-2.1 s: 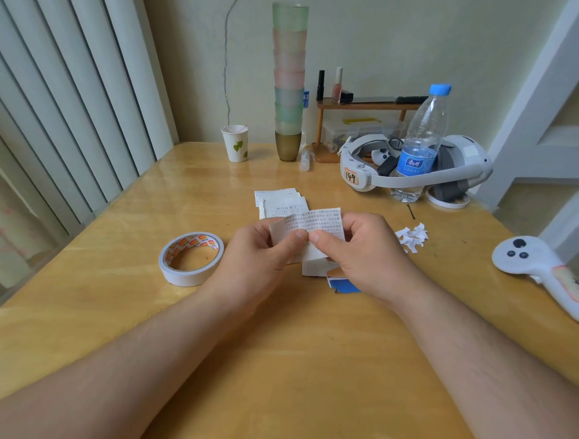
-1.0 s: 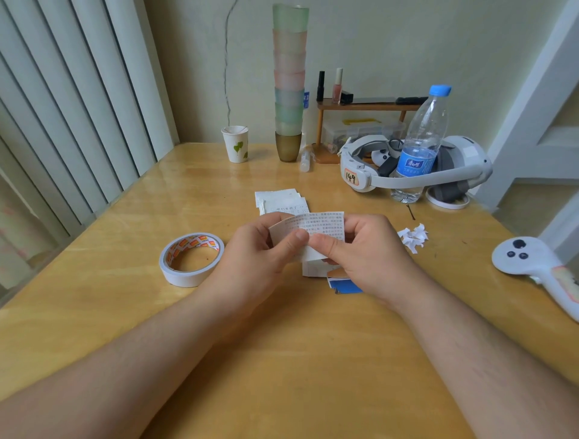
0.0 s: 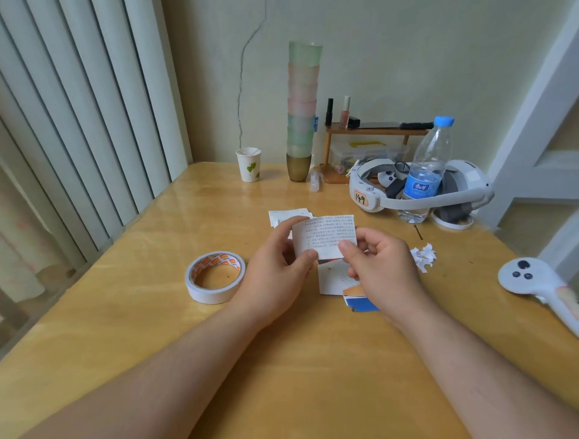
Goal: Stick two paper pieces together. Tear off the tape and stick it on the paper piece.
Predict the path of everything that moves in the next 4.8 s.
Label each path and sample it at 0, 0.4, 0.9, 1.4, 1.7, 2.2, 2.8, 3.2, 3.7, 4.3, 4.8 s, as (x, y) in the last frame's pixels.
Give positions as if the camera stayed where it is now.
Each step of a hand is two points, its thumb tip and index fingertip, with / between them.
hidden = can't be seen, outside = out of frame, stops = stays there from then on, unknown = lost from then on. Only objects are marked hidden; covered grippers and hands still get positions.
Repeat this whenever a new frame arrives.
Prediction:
white paper piece with printed text: (324, 237) (308, 207) (297, 222) (309, 228) stops
roll of white double-sided tape: (215, 277) (215, 277) (215, 277) (237, 272) (269, 237) (303, 235) (319, 238) (307, 229) (297, 226) stops
left hand: (316, 248)/(311, 219) (286, 232)/(284, 203) (305, 250)/(320, 231) (247, 274)/(261, 244) (271, 252)/(279, 191) (310, 264)/(301, 202) (319, 257)/(300, 204) (305, 243)/(310, 221) (312, 244)/(311, 224) (305, 242)/(304, 235) (300, 240)/(305, 236)
right hand: (345, 240)/(336, 234) (327, 218)/(328, 203) (320, 229)/(321, 222) (321, 250)/(310, 247) (320, 240)/(312, 230) (308, 246)/(308, 217) (328, 218)/(326, 212) (316, 233)/(312, 209) (316, 238)/(314, 233) (315, 238)/(313, 223) (315, 238)/(312, 240)

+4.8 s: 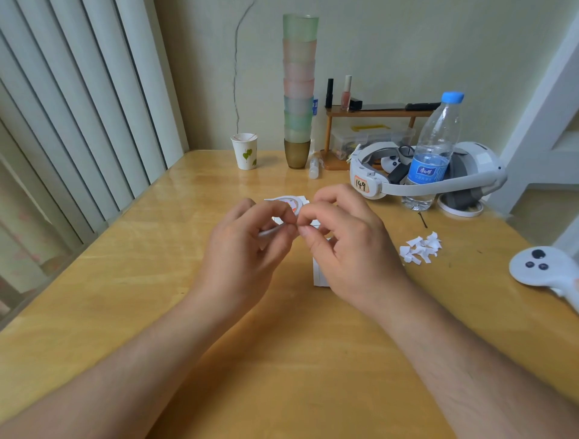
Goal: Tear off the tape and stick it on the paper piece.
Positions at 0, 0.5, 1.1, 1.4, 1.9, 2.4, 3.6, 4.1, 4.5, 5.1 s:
roll of white double-sided tape: (282, 216) (290, 205) (289, 205) (262, 216) (256, 263) (241, 267) stops
small piece of double-sided tape: hidden hidden hidden (316, 211) (315, 214) (303, 209) (302, 207) (316, 216) (326, 242) (337, 233)
left hand: (289, 227)/(294, 223) (291, 219)/(297, 221) (279, 203)/(286, 204) (263, 212)/(270, 194) (277, 236)/(279, 241) (309, 219)/(320, 224) (278, 213)/(309, 216) (279, 213)/(316, 228) (302, 223)/(339, 243) (304, 224)/(341, 234)
right hand: (305, 225)/(302, 227) (311, 214)/(306, 222) (305, 219)/(304, 225) (319, 209)/(319, 206) (315, 214)/(320, 210) (303, 215)/(304, 209) (329, 194)/(320, 201) (305, 220)/(307, 215) (327, 253)/(326, 238) (351, 218)/(340, 211)

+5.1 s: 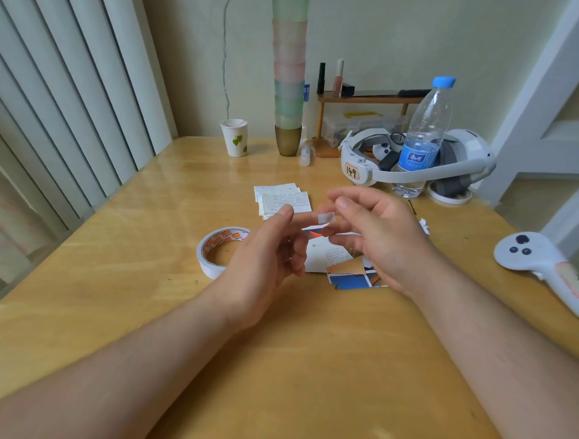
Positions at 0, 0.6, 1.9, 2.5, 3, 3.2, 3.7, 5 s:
small piece of double-sided tape: (325, 218) (322, 213) (327, 205) stops
left hand: (290, 209)/(328, 219) (291, 209)/(332, 213) (327, 250)/(326, 200) (327, 244)/(337, 200) (316, 240)/(326, 198) (318, 243)/(328, 198) (319, 241)/(336, 204) (314, 253)/(333, 200)
right hand: (339, 203)/(327, 196) (325, 218)/(325, 222) (328, 211)/(323, 215) (331, 211)/(326, 213) (326, 210)/(324, 213) (330, 211)/(326, 213) (328, 208)/(325, 210) (331, 208)/(328, 214)

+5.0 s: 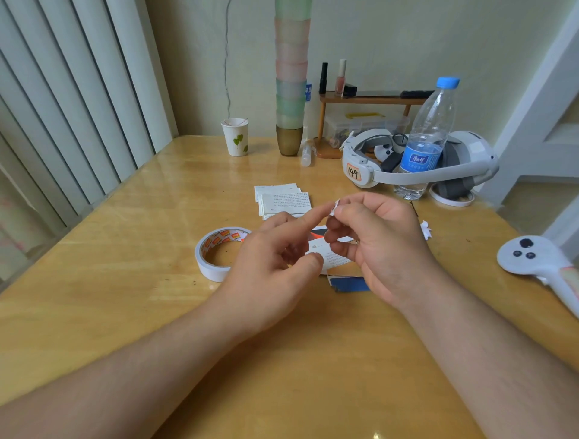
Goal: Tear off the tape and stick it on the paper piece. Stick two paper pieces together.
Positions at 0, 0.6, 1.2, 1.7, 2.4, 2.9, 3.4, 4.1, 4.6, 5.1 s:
small piece of double-sided tape: (333, 206) (334, 203) (329, 201) (329, 207) (330, 219) (314, 214) (302, 208) (321, 211) hidden hidden
small white tape backing strip: (336, 207) (338, 203) (335, 202) (354, 213) (423, 229) hidden hidden hidden hidden hidden
paper piece with text and brown picture: (331, 253) (331, 253) (331, 253) (331, 253) (331, 253) (341, 253) (350, 229) (339, 227) (350, 234) (359, 235)
left hand: (314, 255)/(334, 201) (323, 266)/(345, 205) (312, 261)/(349, 205) (308, 253)/(346, 212) (315, 249)/(343, 226) (302, 233)/(325, 219) (291, 228)/(312, 212) (305, 240)/(324, 210) (311, 245)/(322, 215) (321, 247)/(324, 230)
right hand: (332, 209)/(329, 215) (335, 207)/(333, 211) (333, 209)/(332, 210) (359, 218)/(358, 224) (442, 215)/(415, 215) (332, 248)/(356, 240) (342, 229)/(346, 221) (335, 229)/(329, 219) (344, 217)/(339, 224) (343, 217)/(340, 221)

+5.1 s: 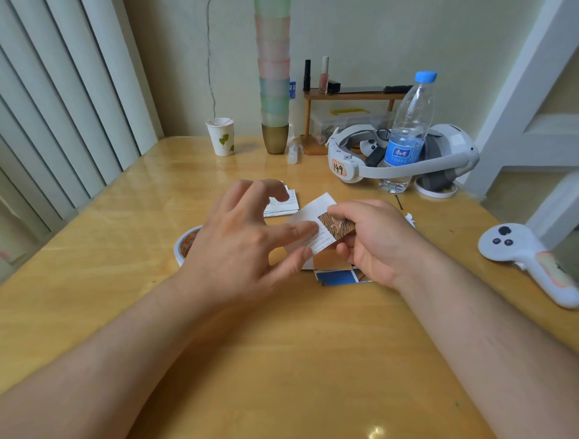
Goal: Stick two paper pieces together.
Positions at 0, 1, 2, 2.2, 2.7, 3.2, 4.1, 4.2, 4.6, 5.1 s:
paper piece with text and brown picture: (317, 224) (327, 220) (336, 204) (335, 203) (332, 205) (329, 205) (309, 209) (306, 210) (283, 200) (277, 196)
left hand: (305, 242)/(308, 225) (306, 234)/(308, 212) (318, 259)/(304, 191) (316, 260)/(303, 189) (316, 260)/(298, 189) (315, 262)/(297, 186) (283, 213)/(297, 219) (278, 214)/(292, 218) (259, 208)/(270, 206) (257, 204)/(264, 203)
right hand: (326, 212)/(323, 216) (323, 201)/(315, 205) (329, 194)/(321, 197) (328, 196)/(319, 199) (322, 203)/(313, 205) (322, 207)/(313, 210) (320, 196)/(312, 201) (322, 196)/(313, 204) (323, 250)/(327, 239) (320, 256)/(329, 236)

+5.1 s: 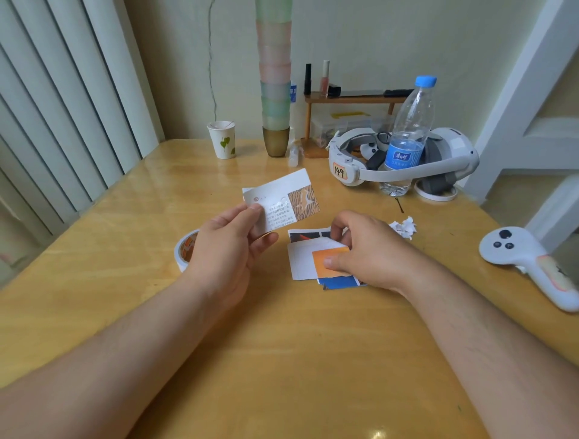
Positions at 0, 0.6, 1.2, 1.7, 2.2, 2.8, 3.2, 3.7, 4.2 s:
paper piece with text and brown picture: (281, 201) (284, 204) (289, 212) (295, 207) (303, 212) (308, 222) stops
paper piece with orange square: (319, 258) (372, 179) (342, 195) (314, 223) stops
left hand: (259, 208)/(266, 207) (260, 210)/(270, 212) (267, 215)/(282, 217) (274, 217)/(297, 212) (277, 225)/(302, 214) (279, 225)/(303, 219) (282, 223)/(302, 231) (282, 219)/(302, 224) (282, 219)/(301, 223)
right hand: (322, 259)/(331, 240) (377, 185)/(383, 162) (361, 193)/(361, 181) (329, 219)/(338, 211) (328, 217)/(331, 209) (329, 217)/(334, 210) (330, 217)/(336, 211) (328, 217)/(338, 215) (326, 217)/(339, 209)

